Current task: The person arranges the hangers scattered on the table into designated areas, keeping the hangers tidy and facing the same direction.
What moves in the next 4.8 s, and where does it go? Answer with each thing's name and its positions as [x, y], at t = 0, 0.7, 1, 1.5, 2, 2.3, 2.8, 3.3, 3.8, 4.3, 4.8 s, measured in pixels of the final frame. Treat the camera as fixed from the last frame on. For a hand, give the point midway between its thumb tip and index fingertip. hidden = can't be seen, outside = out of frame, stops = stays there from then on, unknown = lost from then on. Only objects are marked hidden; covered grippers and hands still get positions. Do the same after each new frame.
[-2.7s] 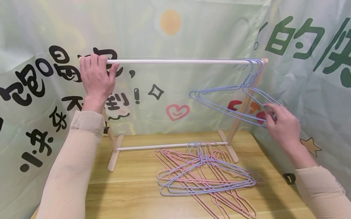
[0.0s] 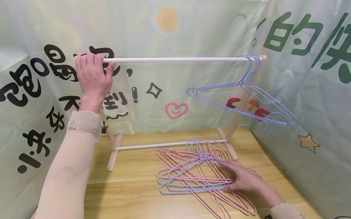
blue wire hanger: [207, 177] [207, 176] [207, 172] [212, 156] [221, 133] [230, 117] [238, 101] [241, 95] [238, 97] [237, 101] [235, 102]
right hand: [224, 177] [226, 175] [227, 170] [231, 157] [243, 138] [252, 125] [256, 108] [260, 104] [257, 105] [254, 109] [252, 110]

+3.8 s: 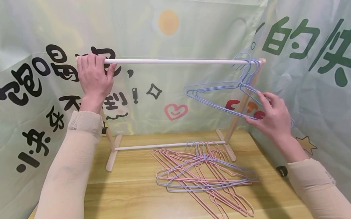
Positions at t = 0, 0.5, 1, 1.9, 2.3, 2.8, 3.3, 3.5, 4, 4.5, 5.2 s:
blue wire hanger: [208, 176] [208, 176] [208, 176] [208, 176] [208, 176] [208, 176] [208, 176] [208, 176] [208, 175] [208, 175] [211, 168]
right hand: [256, 106] [253, 110] [251, 112] [249, 124] [237, 141] [226, 162] [224, 172] [224, 174] [224, 174] [225, 175] [228, 169]

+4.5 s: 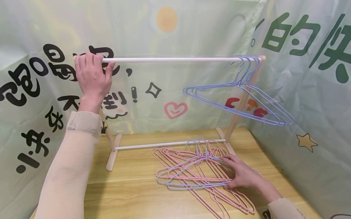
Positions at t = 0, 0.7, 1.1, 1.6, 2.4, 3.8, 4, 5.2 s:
blue wire hanger: [208, 173] [211, 166] [216, 156] [223, 139] [238, 108] [236, 105] stops
right hand: [225, 173] [228, 167] [230, 158] [238, 143] [251, 112] [246, 108] [246, 109] [246, 111]

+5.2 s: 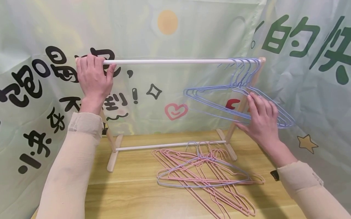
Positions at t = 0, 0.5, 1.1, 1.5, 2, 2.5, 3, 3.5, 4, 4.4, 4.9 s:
blue wire hanger: [235, 106] [227, 105] stops
blue wire hanger: [202, 173] [202, 173] [202, 173] [202, 173] [202, 172] [201, 173] [201, 173] [202, 168] [205, 158] [212, 142] [227, 120]
right hand: [247, 112] [245, 124] [227, 157] [224, 169] [224, 173] [224, 175] [225, 175] [226, 171] [230, 163] [237, 149] [250, 131]

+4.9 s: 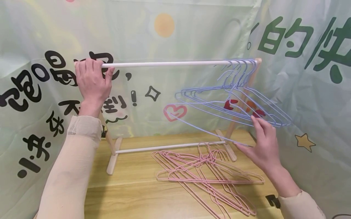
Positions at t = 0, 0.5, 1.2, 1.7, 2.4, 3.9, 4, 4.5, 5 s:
blue wire hanger: [225, 120] [229, 102] [225, 99] [224, 101] [221, 106] stops
right hand: [248, 130] [251, 114] [247, 109] [245, 109] [242, 114] [251, 102] [255, 94] [267, 66] [262, 69]

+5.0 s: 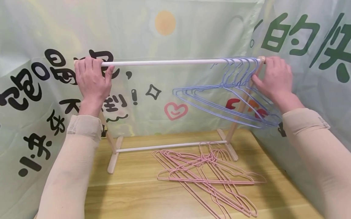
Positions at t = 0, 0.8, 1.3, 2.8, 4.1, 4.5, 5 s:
pink wire hanger: [210, 171] [210, 171] [210, 171] [211, 171] [205, 164] [197, 160] [183, 151]
left hand: [108, 64] [109, 64] [125, 92] [194, 176] [186, 170] [175, 169] [157, 164]

